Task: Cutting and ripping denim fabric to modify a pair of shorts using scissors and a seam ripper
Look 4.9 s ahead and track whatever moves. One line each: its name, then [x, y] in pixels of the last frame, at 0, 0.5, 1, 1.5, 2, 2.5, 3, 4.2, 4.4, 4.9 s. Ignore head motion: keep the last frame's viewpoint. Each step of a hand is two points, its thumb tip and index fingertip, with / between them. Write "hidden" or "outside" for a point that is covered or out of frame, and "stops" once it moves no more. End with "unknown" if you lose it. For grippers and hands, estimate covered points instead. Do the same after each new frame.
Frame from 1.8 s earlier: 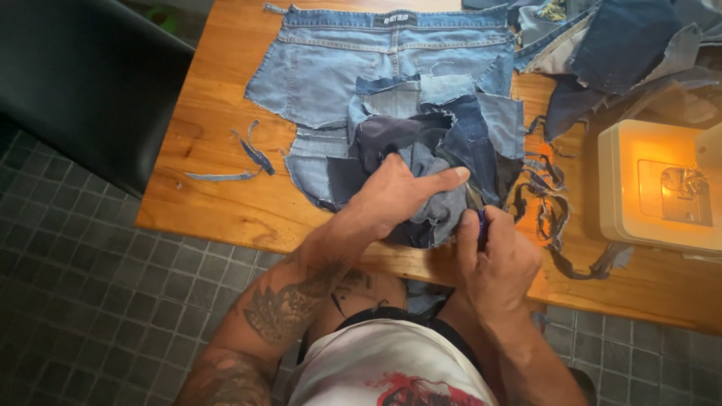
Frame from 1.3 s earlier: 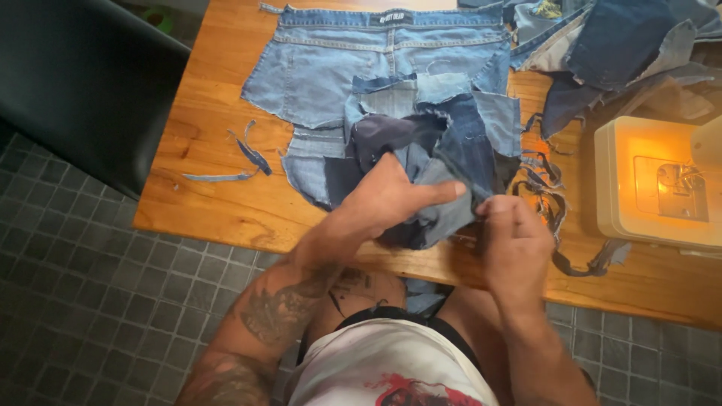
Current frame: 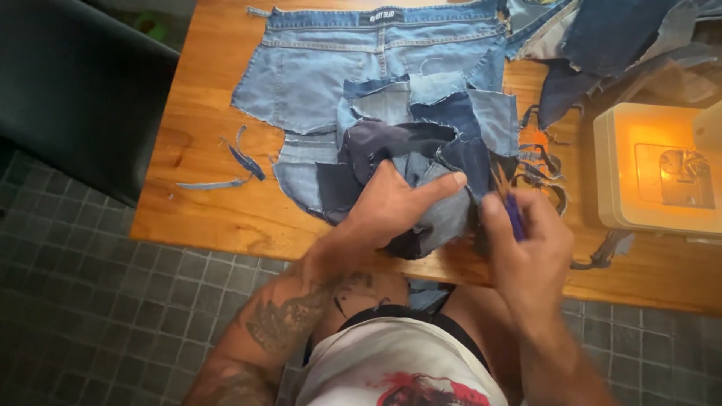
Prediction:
purple thread snips: [510, 203] [479, 223] [479, 223] [487, 230] [494, 238] [486, 215] [479, 193] hidden hidden hidden
left hand: [467, 181]/[442, 178] [458, 178]/[425, 199] [463, 184]/[416, 209] [464, 175]/[439, 194] [456, 175]/[433, 196] [454, 171]/[432, 191] [458, 188]/[431, 195] [449, 176]/[439, 190] [449, 173]/[432, 192] [453, 178]/[435, 200]
right hand: [489, 196]/[496, 201] [471, 221]/[467, 234] [470, 220]/[471, 233] [484, 212]/[471, 231] [473, 214]/[467, 230] [473, 212]/[462, 230] [469, 197]/[471, 191] [479, 225]/[464, 257] [479, 223]/[460, 255] [475, 218]/[468, 249]

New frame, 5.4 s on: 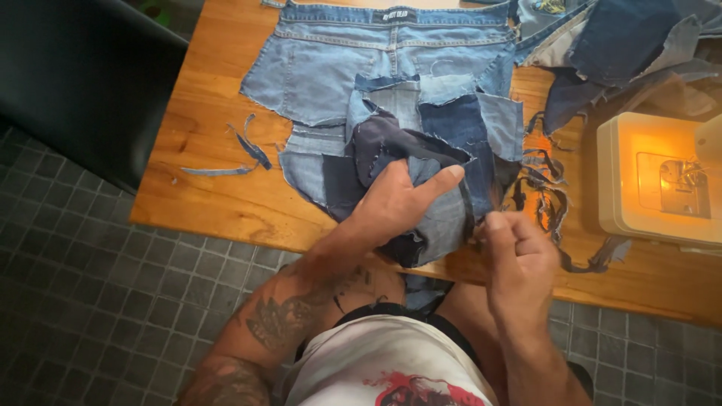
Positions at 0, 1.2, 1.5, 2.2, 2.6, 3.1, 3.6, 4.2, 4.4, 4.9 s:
patchwork denim piece: [415, 166] [416, 162] [416, 165] [423, 164] [435, 167] [443, 164] [448, 164] [444, 160] stops
purple thread snips: hidden [498, 220] [509, 212] [509, 216] [501, 232] [513, 216] [523, 224] [509, 216] [500, 217] [500, 217]
left hand: [464, 170]/[437, 187] [460, 176]/[447, 174] [457, 170]/[443, 171] [477, 210]/[452, 198] [468, 176]/[464, 155] [480, 188]/[423, 191] [515, 202]/[502, 196] [487, 175]/[484, 180] [494, 179]/[492, 184] [491, 180]/[489, 186]
right hand: [497, 213]/[481, 231] [476, 219]/[479, 216] [490, 217]/[489, 226] [485, 210]/[485, 209] [469, 224]/[482, 212] [495, 212]/[491, 211] [512, 216]/[508, 211] [502, 225]/[511, 206] [493, 236]/[507, 216] [492, 229]/[507, 212]

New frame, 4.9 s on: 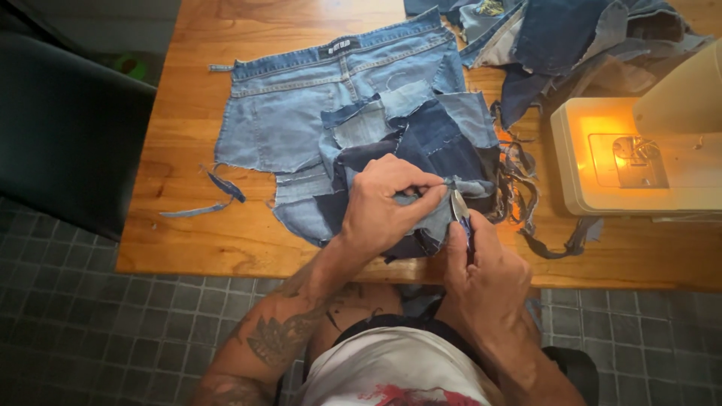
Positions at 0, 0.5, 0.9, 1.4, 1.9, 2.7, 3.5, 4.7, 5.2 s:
patchwork denim piece: [395, 171] [395, 172] [395, 173] [395, 174] [393, 175] [396, 175] [393, 178] [378, 172] [380, 175]
purple thread snips: [461, 217] [464, 216] [465, 218] [471, 216] [474, 214] [483, 224] [483, 228] [464, 230] [457, 225]
left hand: [441, 184]/[440, 190] [444, 186]/[441, 191] [444, 187]/[443, 191] [447, 190]/[449, 191] [449, 198]/[450, 199] [443, 198]/[444, 196] [427, 235]/[439, 226] [433, 187]/[426, 200] [435, 190]/[430, 203]
right hand: [455, 229]/[468, 211] [458, 228]/[468, 210] [462, 228]/[468, 209] [468, 230]/[474, 210] [453, 210]/[454, 207] [457, 214]/[463, 205] [452, 230]/[461, 218] [460, 241]/[470, 224] [455, 231]/[463, 222]

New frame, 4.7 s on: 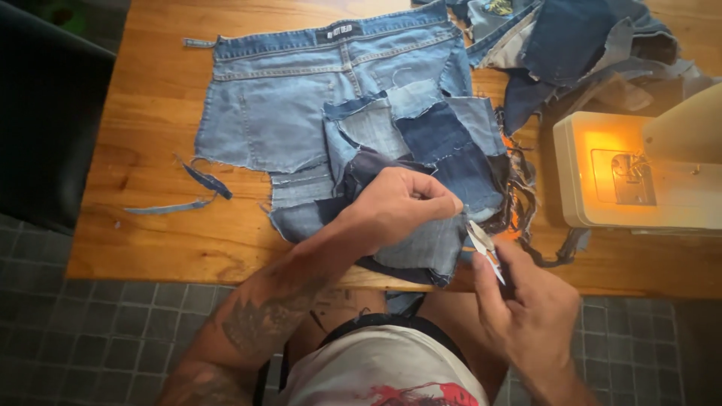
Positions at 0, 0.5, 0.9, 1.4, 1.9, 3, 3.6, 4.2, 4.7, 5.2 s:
patchwork denim piece: [397, 183] [399, 186] [402, 189] [411, 194] [419, 197] [426, 178] [387, 160] [392, 173] [383, 178] [384, 176]
purple thread snips: [485, 248] [481, 245] [497, 248] [500, 239] [528, 223] [508, 182] [495, 168] [509, 213] [530, 208] [530, 208]
narrow dark denim strip: hidden hidden hidden hidden hidden [482, 254] [482, 254] [482, 254] [513, 250] [520, 262]
left hand: [459, 204]/[450, 216] [461, 207]/[453, 220] [463, 210]/[454, 221] [484, 227]/[481, 225] [498, 223]/[523, 194] [443, 145]/[440, 142] [470, 97]/[465, 89] [475, 124]/[476, 122] [462, 96]/[444, 109] [449, 156]/[462, 131]
right hand: [481, 260]/[491, 242] [478, 250]/[485, 240] [488, 251]/[494, 233] [468, 232]/[476, 220] [493, 219]/[502, 197] [484, 171]/[495, 165] [468, 164]/[473, 167] [487, 269]/[478, 242] [488, 259]/[482, 243] [495, 267]/[496, 255]

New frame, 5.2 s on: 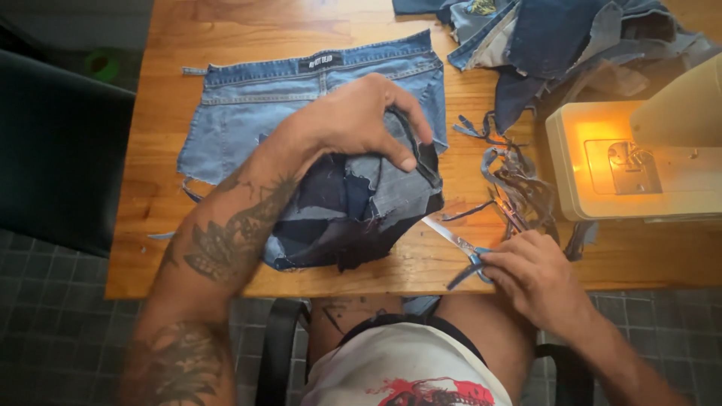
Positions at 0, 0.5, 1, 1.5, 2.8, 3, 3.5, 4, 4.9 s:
blue-handled scissors: [467, 249] [472, 247] [476, 263] [486, 269] [453, 215] [456, 220] [461, 224] [462, 222] [465, 212]
left hand: [415, 170]/[427, 144] [423, 145]/[420, 140] [412, 202]/[399, 172] [414, 163]/[417, 177] [458, 178]/[452, 163] [462, 179]/[456, 169] [475, 181]/[470, 170] [480, 179]/[474, 166] [441, 139]/[433, 139]
right hand: [483, 271]/[484, 259] [490, 273]/[485, 258] [511, 297]/[493, 264] [510, 290]/[492, 261] [495, 235]/[479, 216] [500, 242]/[481, 218] [494, 238]/[479, 212] [494, 235]/[480, 206] [490, 235]/[477, 206]

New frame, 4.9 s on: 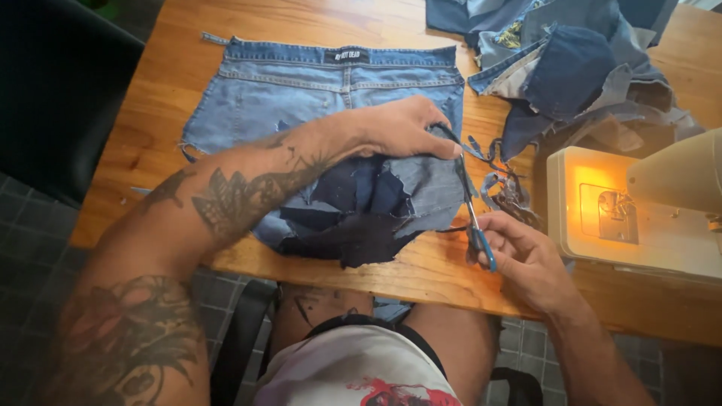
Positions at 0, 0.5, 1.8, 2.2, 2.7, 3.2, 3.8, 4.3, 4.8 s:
blue-handled scissors: [475, 226] [476, 226] [479, 218] [481, 218] [479, 213] [488, 216] stops
left hand: [452, 154]/[444, 153] [456, 174]/[453, 150] [453, 185]/[440, 146] [455, 184]/[440, 144] [460, 194]/[444, 151] [453, 160]/[452, 157] [457, 163]/[445, 174] [462, 171]/[457, 179] [466, 165]/[448, 173]
right hand: [479, 255]/[472, 226] [484, 252]/[480, 223] [487, 242]/[477, 212] [496, 244]/[484, 212] [490, 240]/[482, 207] [502, 239]/[488, 211] stops

